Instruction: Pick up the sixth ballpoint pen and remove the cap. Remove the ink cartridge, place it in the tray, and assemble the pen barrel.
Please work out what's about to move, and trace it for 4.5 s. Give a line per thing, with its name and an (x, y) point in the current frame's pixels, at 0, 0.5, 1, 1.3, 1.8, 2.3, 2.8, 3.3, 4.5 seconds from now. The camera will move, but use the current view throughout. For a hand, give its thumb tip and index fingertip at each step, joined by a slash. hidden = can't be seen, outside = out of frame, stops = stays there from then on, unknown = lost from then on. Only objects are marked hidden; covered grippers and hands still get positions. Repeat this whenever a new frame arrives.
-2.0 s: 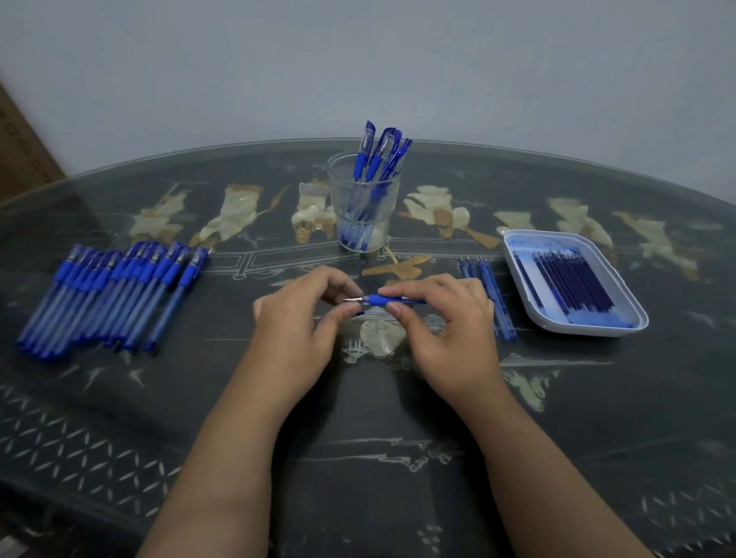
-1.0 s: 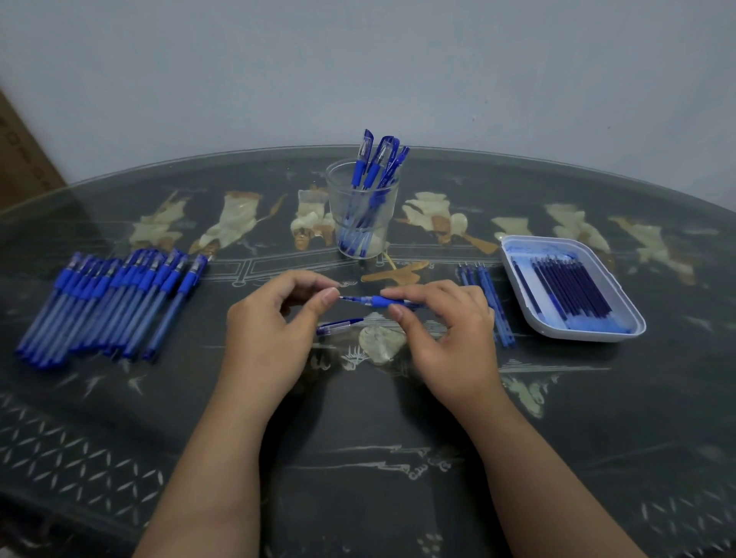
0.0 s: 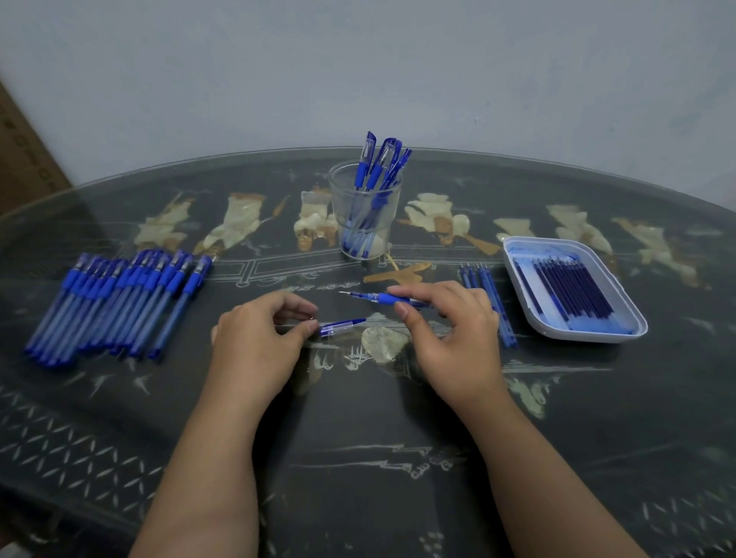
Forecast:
blue ballpoint pen barrel: (406, 301) (423, 303) (391, 318) (387, 323) (384, 323) (356, 287) (340, 276) stops
used ink cartridge: hidden hidden (413, 240) (441, 263) (462, 251) (521, 229) (476, 308) (475, 307) (472, 303)
left hand: (318, 321)/(318, 314) (307, 324)/(317, 305) (396, 350)/(382, 309) (386, 350)/(392, 318) (382, 340)/(388, 318) (354, 304)/(357, 282) (340, 295)/(337, 273) stops
right hand: (399, 302)/(389, 288) (404, 295)/(399, 278) (399, 287)/(404, 276) (433, 273)/(426, 264) (472, 254)/(499, 234) (542, 218)/(555, 184) (470, 291)/(458, 283) (461, 294)/(459, 284) (567, 313)/(556, 316)

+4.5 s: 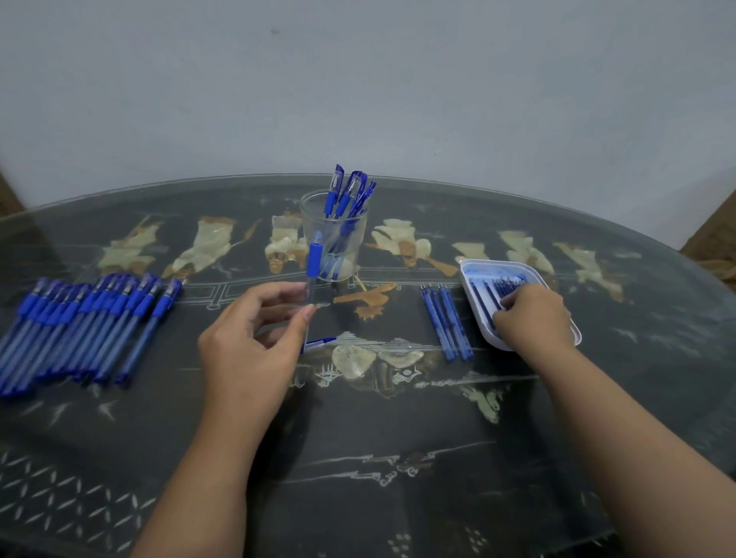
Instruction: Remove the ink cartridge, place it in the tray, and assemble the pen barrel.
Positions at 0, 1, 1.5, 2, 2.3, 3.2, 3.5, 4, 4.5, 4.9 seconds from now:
blue ballpoint pen barrel: (311, 293) (348, 334) (347, 336) (339, 327) (266, 286) (236, 296) (305, 318) (320, 324) stops
silver pen tip cone: hidden hidden hidden hidden (284, 344) (287, 311) (358, 262) (357, 283) (349, 275) (343, 272)
dark blue ink cartridge: (497, 300) (444, 237) (439, 239) (381, 262) (265, 271) (234, 284) hidden hidden hidden hidden
left hand: (312, 316)/(305, 292) (341, 351)/(349, 332) (341, 352)/(349, 334) (336, 343)/(342, 322) (265, 303)/(262, 280) (237, 311)/(229, 292) (300, 328)/(311, 309) (311, 336)/(326, 320) (312, 333)/(323, 317) (311, 333)/(320, 315)
right hand: (517, 327)/(507, 330) (423, 257)/(426, 232) (419, 262)/(422, 237) (373, 288)/(368, 274) (355, 322)/(347, 311) (293, 313)/(289, 311) (368, 267)/(360, 248) (364, 286)/(350, 272) (349, 286)/(347, 260) (348, 285)/(339, 261)

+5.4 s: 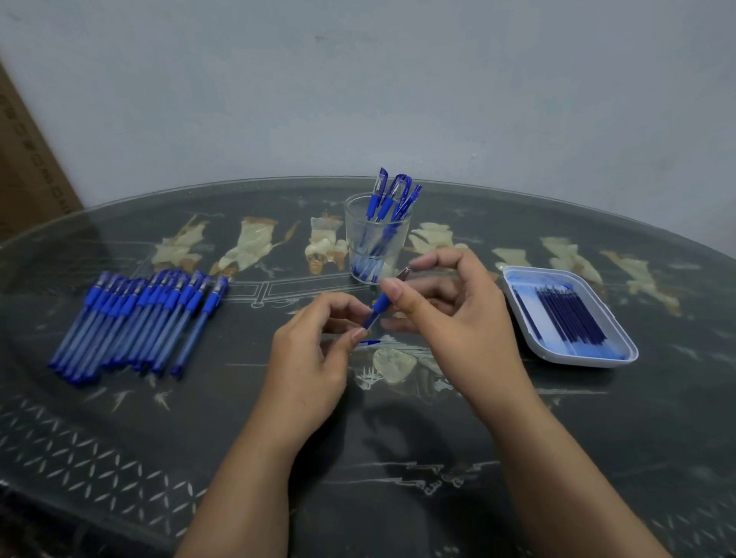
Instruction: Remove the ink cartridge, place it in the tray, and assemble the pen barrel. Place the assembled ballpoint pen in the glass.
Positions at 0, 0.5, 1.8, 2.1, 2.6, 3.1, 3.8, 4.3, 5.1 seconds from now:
blue ballpoint pen barrel: (366, 326) (367, 322) (384, 335) (386, 336) (386, 327) (404, 274) (382, 230) stops
blue pen cap: (368, 343) (368, 343) (450, 243) (422, 267) (407, 274) (433, 228) (394, 194) hidden hidden
left hand: (359, 337)/(368, 319) (362, 333)/(382, 299) (376, 351)/(400, 305) (379, 352)/(400, 308) (376, 350)/(386, 321) (353, 324)/(342, 302) (332, 328)/(318, 305) (262, 314)/(250, 286) (161, 347)/(151, 303)
right hand: (389, 289)/(406, 274) (405, 283)/(400, 270) (449, 252)/(458, 220) (419, 271)/(426, 241) (399, 278)/(409, 252) (431, 233)/(441, 211) (397, 192)/(406, 190) (386, 276)/(388, 266) (201, 313)/(225, 315)

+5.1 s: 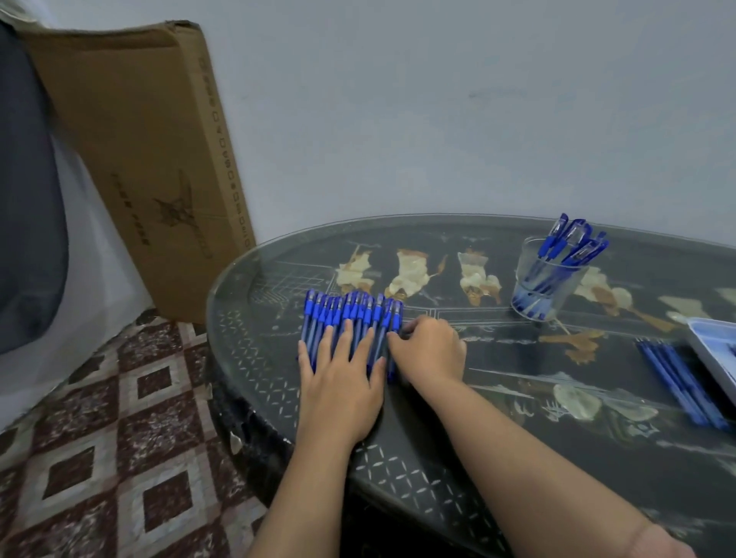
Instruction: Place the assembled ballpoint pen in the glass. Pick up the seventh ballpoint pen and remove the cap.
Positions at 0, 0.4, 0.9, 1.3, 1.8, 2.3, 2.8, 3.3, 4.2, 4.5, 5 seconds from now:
blue ballpoint pen barrel: (393, 341) (399, 334) (530, 368) (676, 401) (666, 383) (679, 377) (684, 381) (719, 379) (691, 380) stops
blue pen cap: (398, 311) (399, 307) (496, 329) (594, 372) (582, 369) (598, 364) (602, 369) (547, 340) (598, 402) stops
silver pen tip cone: hidden hidden hidden hidden hidden hidden hidden (622, 361) (597, 367) stops
left hand: (380, 354)/(367, 318) (382, 355)/(366, 318) (384, 355)/(367, 318) (449, 347)/(434, 316) (577, 355)/(586, 354) (598, 383)/(603, 366) (613, 366)/(605, 365) (533, 319)/(541, 354) (609, 375)/(600, 354) (613, 369)/(600, 361) (608, 364)/(599, 373)
right hand: (394, 330)/(407, 333) (403, 335)/(407, 347) (516, 372)/(515, 373) (642, 411)/(647, 404) (636, 386)/(628, 378) (640, 376)/(625, 363) (642, 378)/(632, 371) (661, 372)/(656, 367) (636, 379)/(626, 368) (637, 379)/(627, 369) (645, 378)/(632, 365)

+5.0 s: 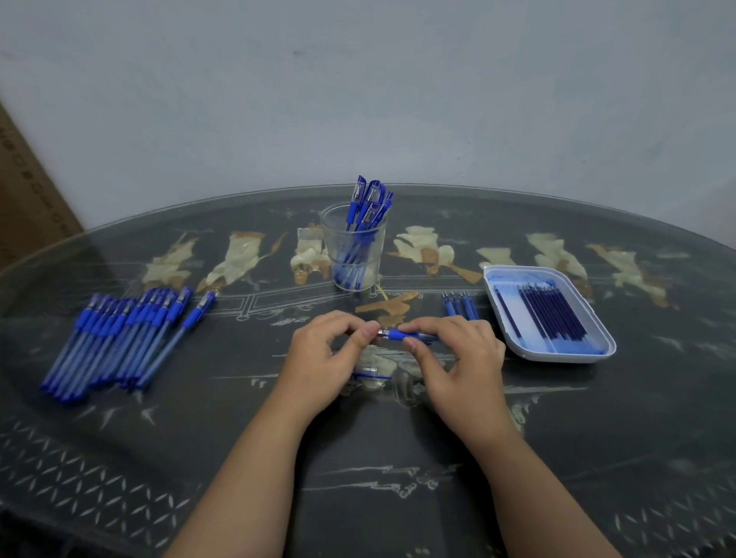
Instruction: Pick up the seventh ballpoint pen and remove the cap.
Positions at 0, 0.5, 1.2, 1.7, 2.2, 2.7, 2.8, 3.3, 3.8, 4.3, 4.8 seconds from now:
silver pen tip cone: (377, 334) (374, 333) (372, 331) (365, 329) (371, 330) (370, 329) (364, 327) (370, 327) (355, 320) (344, 341) hidden
used ink cartridge: hidden hidden hidden hidden hidden hidden hidden hidden hidden (375, 325) (385, 294)
left hand: (382, 330)/(379, 340) (381, 342)/(380, 331) (379, 340)/(375, 321) (362, 317)/(362, 335) (370, 328)/(371, 328) (368, 332)/(370, 321) (373, 338)/(373, 323) (371, 333)/(371, 314) (354, 318)/(358, 320) (343, 351)/(354, 334) (357, 332)/(359, 315)
right hand: (408, 339)/(402, 327) (408, 339)/(405, 323) (406, 338)/(405, 323) (407, 339)/(403, 329) (409, 337)/(404, 326) (412, 336)/(406, 323) (412, 337)/(406, 322) (411, 337)/(407, 320) (413, 337)/(409, 319) (411, 336)/(409, 320) (408, 319)/(408, 304)

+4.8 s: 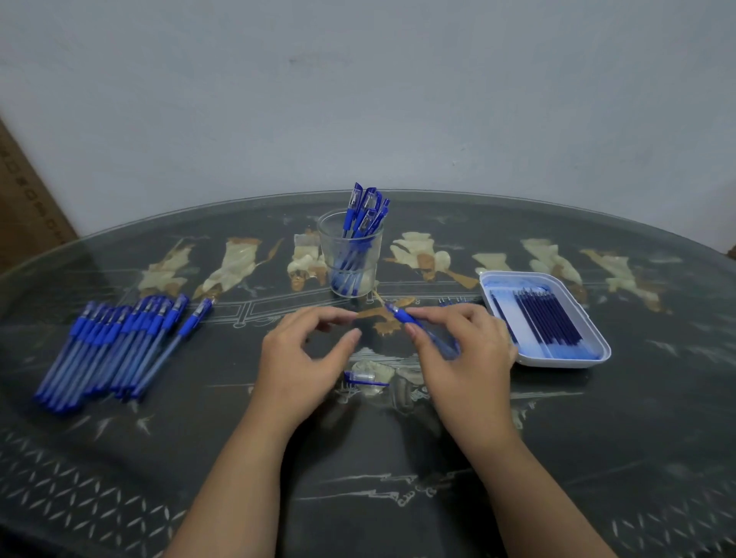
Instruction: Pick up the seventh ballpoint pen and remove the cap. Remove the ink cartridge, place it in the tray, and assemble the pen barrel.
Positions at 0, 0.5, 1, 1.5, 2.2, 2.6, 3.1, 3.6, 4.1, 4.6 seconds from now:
blue ballpoint pen barrel: (431, 334) (388, 361) (391, 367) (377, 357) (368, 347) (368, 348) (366, 342) (367, 337) (368, 340) (378, 350)
used ink cartridge: (383, 303) (405, 293) (440, 303) (536, 259) (444, 336) (448, 339) (452, 336) (456, 339) (456, 339) hidden
dark blue ink cartridge: (504, 319) (504, 319) (504, 319) (504, 319) (504, 319) (504, 319) (504, 319) (504, 319) (511, 309) (523, 277)
left hand: (355, 339)/(356, 322) (395, 381)/(385, 349) (400, 386)/(400, 358) (386, 370)/(381, 346) (374, 355)/(371, 335) (375, 356)/(372, 336) (373, 351)/(367, 328) (374, 349)/(367, 325) (375, 349)/(368, 325) (381, 364)/(381, 338)
right hand: (405, 326)/(405, 311) (402, 315)/(399, 303) (438, 307)/(451, 276) (540, 254)/(566, 218) (442, 326)/(435, 315) (447, 325)/(437, 321) (452, 316)/(441, 312) (515, 329)/(502, 316) (527, 328)/(503, 316) (473, 286)/(472, 265)

